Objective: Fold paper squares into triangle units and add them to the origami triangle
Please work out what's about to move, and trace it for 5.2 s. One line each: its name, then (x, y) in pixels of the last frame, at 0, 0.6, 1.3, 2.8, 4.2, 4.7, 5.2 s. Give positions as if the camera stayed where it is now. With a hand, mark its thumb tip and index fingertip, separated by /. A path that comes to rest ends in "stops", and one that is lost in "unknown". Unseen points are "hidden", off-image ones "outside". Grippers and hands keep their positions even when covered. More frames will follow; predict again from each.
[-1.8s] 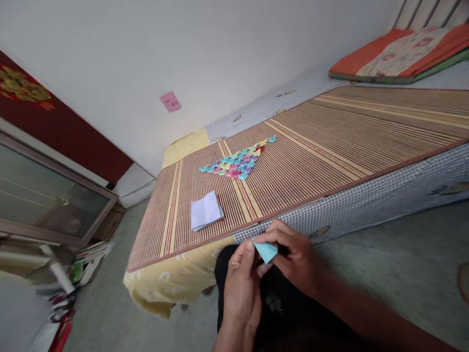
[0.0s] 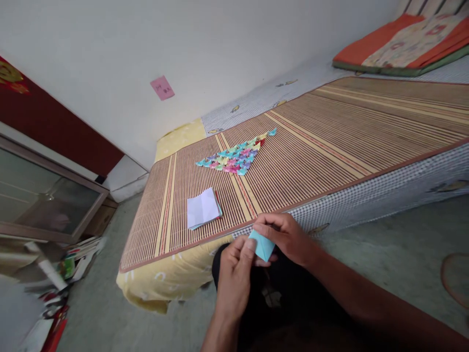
light blue origami paper unit: (262, 245) (250, 237) (250, 241) (261, 266) (257, 235) (247, 237) (245, 239)
left hand: (255, 238)/(265, 247) (246, 245)/(245, 234) (241, 238)/(241, 241) (252, 248)/(248, 258) (249, 238)/(244, 232) (241, 240)/(244, 240) (239, 241)/(241, 247)
right hand: (253, 226)/(260, 239) (259, 237)/(250, 230) (255, 233)/(258, 242) (255, 247)/(252, 244) (258, 236)/(271, 246) (253, 243)/(250, 243) (253, 239)/(256, 249)

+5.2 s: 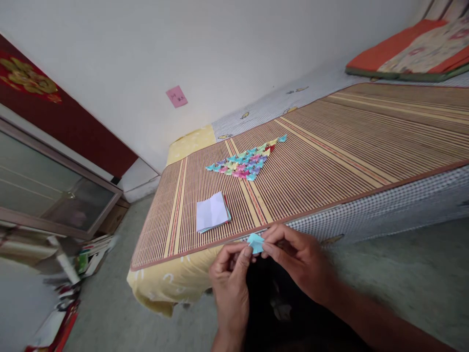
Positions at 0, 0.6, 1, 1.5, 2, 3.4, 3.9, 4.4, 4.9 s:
light blue origami paper unit: (256, 243) (256, 247) (259, 258) (260, 258) (257, 249) (262, 246) (267, 251) (257, 247) (260, 243)
left hand: (249, 246)/(251, 251) (251, 248)/(249, 255) (258, 248)/(256, 251) (254, 245)/(254, 256) (248, 242)/(250, 252) (256, 242)/(254, 241) (266, 248)/(268, 241) (265, 247)/(262, 246) (259, 249)/(250, 239)
right hand: (265, 244)/(267, 254) (263, 247)/(268, 256) (263, 251)/(268, 258) (263, 240)/(274, 258) (254, 261)/(265, 269) (265, 248)/(263, 249) (274, 243)/(260, 248) (273, 246)/(253, 237) (264, 240)/(265, 238)

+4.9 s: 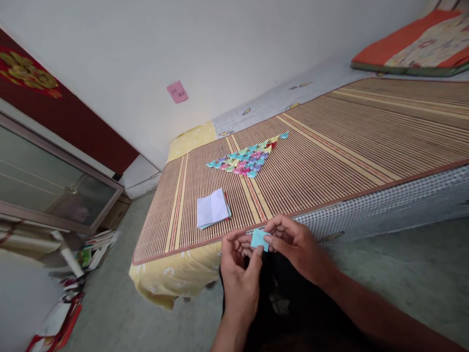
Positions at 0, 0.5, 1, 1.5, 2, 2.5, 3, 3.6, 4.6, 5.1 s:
light blue origami paper unit: (259, 240) (259, 241) (263, 247) (263, 248) (266, 253) (271, 260) (259, 235) (259, 238) (260, 242) (263, 243)
left hand: (258, 245)/(249, 235) (258, 247)/(255, 240) (262, 246)/(263, 251) (260, 244)/(258, 254) (261, 242)/(261, 251) (272, 252)/(265, 251) (258, 241)/(254, 235) (256, 243)/(256, 247) (259, 245)/(263, 260) (253, 243)/(252, 244)
right hand: (263, 236)/(264, 235) (266, 246)/(262, 237) (264, 240)/(269, 247) (264, 241)/(271, 248) (264, 243)/(266, 240) (263, 247)/(278, 257) (271, 237)/(268, 242) (267, 241)/(271, 250) (261, 242)/(266, 254) (262, 248)/(261, 250)

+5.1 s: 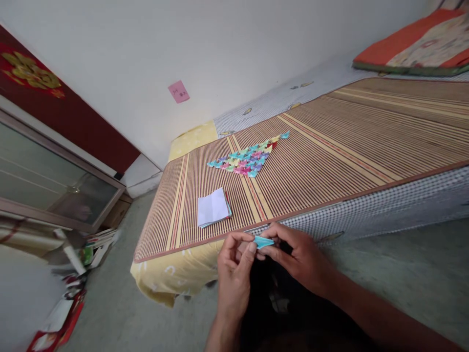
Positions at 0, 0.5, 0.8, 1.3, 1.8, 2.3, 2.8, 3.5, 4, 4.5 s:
light blue origami paper unit: (263, 242) (262, 247) (262, 251) (261, 250) (265, 248) (263, 248) (261, 245) (261, 243) (263, 244) (257, 248)
left hand: (253, 241)/(252, 242) (258, 243)/(257, 247) (257, 241)/(257, 250) (252, 241)/(254, 243) (257, 244)/(258, 245) (253, 240)/(258, 245) (255, 243)/(259, 242) (248, 237)/(259, 230) (253, 236)/(259, 233) (245, 233)/(258, 234)
right hand: (261, 247)/(261, 248) (269, 242)/(262, 244) (266, 244)/(262, 251) (266, 244)/(266, 254) (272, 238)/(272, 248) (274, 240)/(271, 246) (269, 245)/(265, 240) (268, 244)/(262, 247) (263, 242)/(257, 242) (270, 242)/(259, 240)

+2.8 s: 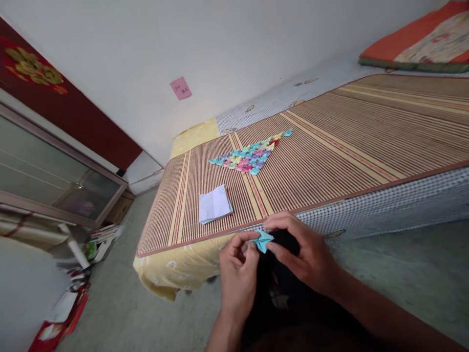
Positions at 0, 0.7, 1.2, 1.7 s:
left hand: (256, 239)/(260, 237) (250, 232)/(260, 226) (254, 232)/(260, 229) (246, 229)/(259, 230)

